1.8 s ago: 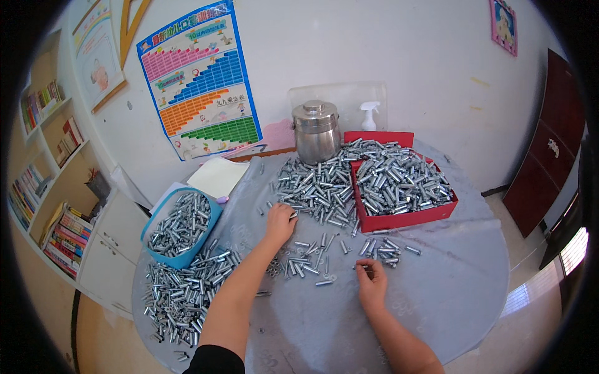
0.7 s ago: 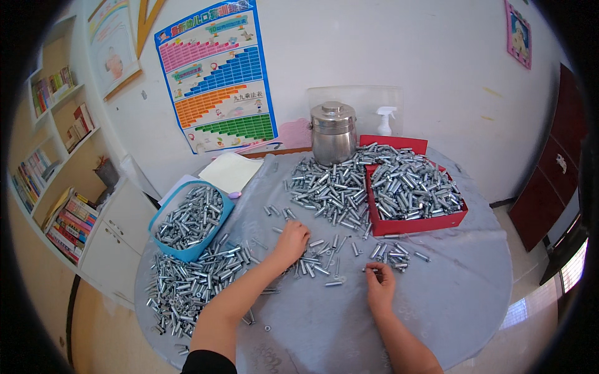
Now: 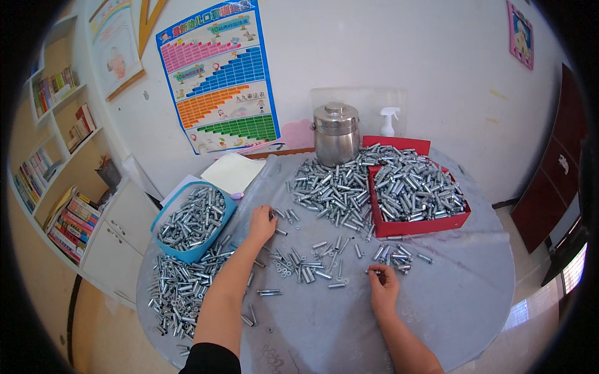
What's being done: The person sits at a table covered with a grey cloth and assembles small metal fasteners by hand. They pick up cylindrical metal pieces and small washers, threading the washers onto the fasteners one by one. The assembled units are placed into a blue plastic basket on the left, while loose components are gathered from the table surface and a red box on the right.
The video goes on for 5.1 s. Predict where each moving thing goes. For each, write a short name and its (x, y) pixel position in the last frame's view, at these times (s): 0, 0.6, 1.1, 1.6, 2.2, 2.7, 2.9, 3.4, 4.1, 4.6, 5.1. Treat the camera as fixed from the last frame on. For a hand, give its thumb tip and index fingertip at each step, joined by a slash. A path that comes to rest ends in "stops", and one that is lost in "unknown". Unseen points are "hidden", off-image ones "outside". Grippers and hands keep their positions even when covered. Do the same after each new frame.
left hand: (277, 219)/(272, 210) (300, 236)/(296, 224) (314, 256)/(310, 247) (318, 227)/(303, 206) (311, 215)/(309, 206) (319, 215)/(321, 201) (306, 210)/(307, 196) (287, 211)/(281, 203) (301, 220)/(289, 209) (320, 211)/(327, 195) (300, 211)/(311, 203)

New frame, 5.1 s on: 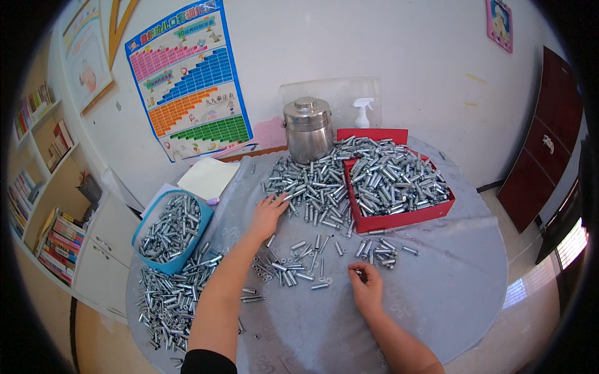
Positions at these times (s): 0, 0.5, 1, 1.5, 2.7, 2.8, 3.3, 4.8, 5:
left hand: (277, 213)/(287, 203) (314, 221)/(318, 204) (299, 224)/(302, 207) (329, 229)/(337, 214) (342, 222)/(340, 221) (342, 222)/(340, 219) (347, 231)/(336, 230) (329, 240)/(325, 236) (325, 215)/(329, 211)

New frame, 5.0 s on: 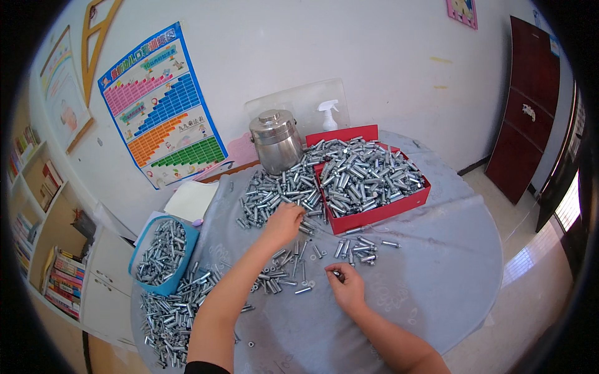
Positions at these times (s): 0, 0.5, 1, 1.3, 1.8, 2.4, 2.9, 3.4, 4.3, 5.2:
left hand: (301, 222)/(304, 217) (313, 204)/(315, 202) (313, 206)/(316, 200) (317, 201)/(315, 199) (308, 203)/(305, 198) (290, 197)/(291, 193) (320, 201)/(313, 202) (284, 239)/(281, 237) (282, 225)/(286, 214) (283, 219)/(289, 214)

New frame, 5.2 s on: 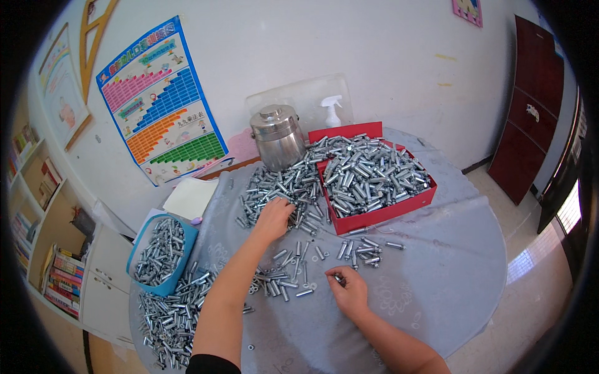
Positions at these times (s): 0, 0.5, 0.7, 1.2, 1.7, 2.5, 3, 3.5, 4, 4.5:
left hand: (285, 218)/(291, 212) (280, 225)/(280, 222) (280, 270)/(279, 265) (284, 233)/(285, 223) (273, 225)/(279, 216) (287, 219)/(295, 208) (321, 222)/(321, 212) (292, 213)/(290, 209) (312, 264)/(299, 242) (285, 262)/(282, 253)

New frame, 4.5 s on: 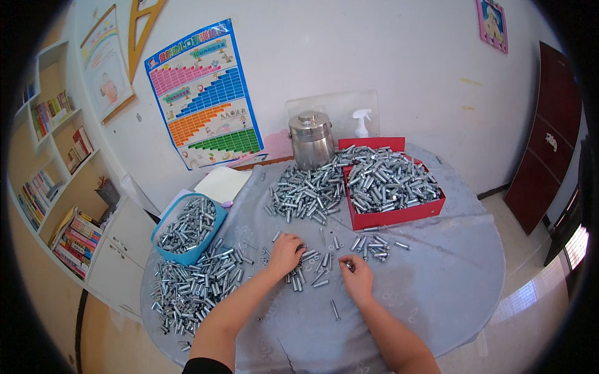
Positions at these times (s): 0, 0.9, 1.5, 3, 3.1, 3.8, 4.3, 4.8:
left hand: (304, 249)/(303, 241) (307, 258)/(295, 244) (304, 290)/(291, 272) (293, 289)/(276, 274) (288, 287)/(270, 273) (318, 303)/(293, 278) (314, 302)/(286, 277) (320, 325)/(283, 293)
right hand: (342, 264)/(343, 261) (342, 264)/(343, 262) (335, 270)/(336, 263) (283, 253)/(284, 240) (275, 257)/(277, 244) (311, 279)/(309, 271) (305, 270)/(299, 259) (337, 289)/(336, 272)

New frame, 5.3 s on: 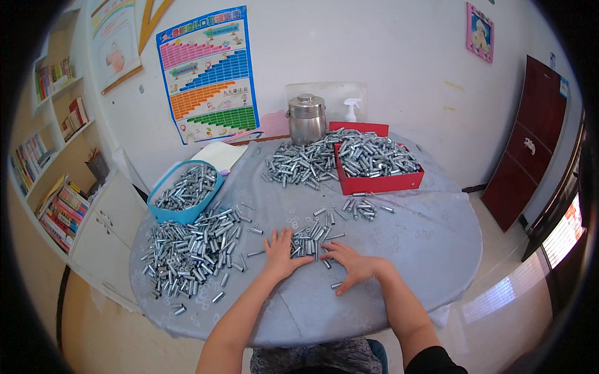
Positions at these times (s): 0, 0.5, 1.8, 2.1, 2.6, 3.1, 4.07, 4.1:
cylindrical metal sleeve: hidden (349, 251) (323, 245) (323, 243) (317, 253) (277, 226) (279, 239) (279, 239)
thin metal bolt: hidden (293, 252) (304, 245) (307, 246) (312, 254) (277, 226) (279, 239) (279, 239)
left hand: (310, 256)/(288, 229) (296, 252)/(293, 247) (296, 245)/(294, 243) (298, 247)/(297, 245) (305, 252)/(310, 252) (268, 232)/(273, 231) (271, 243)/(275, 241) (271, 243)/(275, 241)
right hand: (337, 285)/(325, 256) (342, 261)/(348, 245) (328, 247)/(329, 239) (328, 246)/(329, 238) (322, 254)/(321, 247) (307, 252)/(304, 233) (334, 254)/(332, 235) (338, 253)/(337, 234)

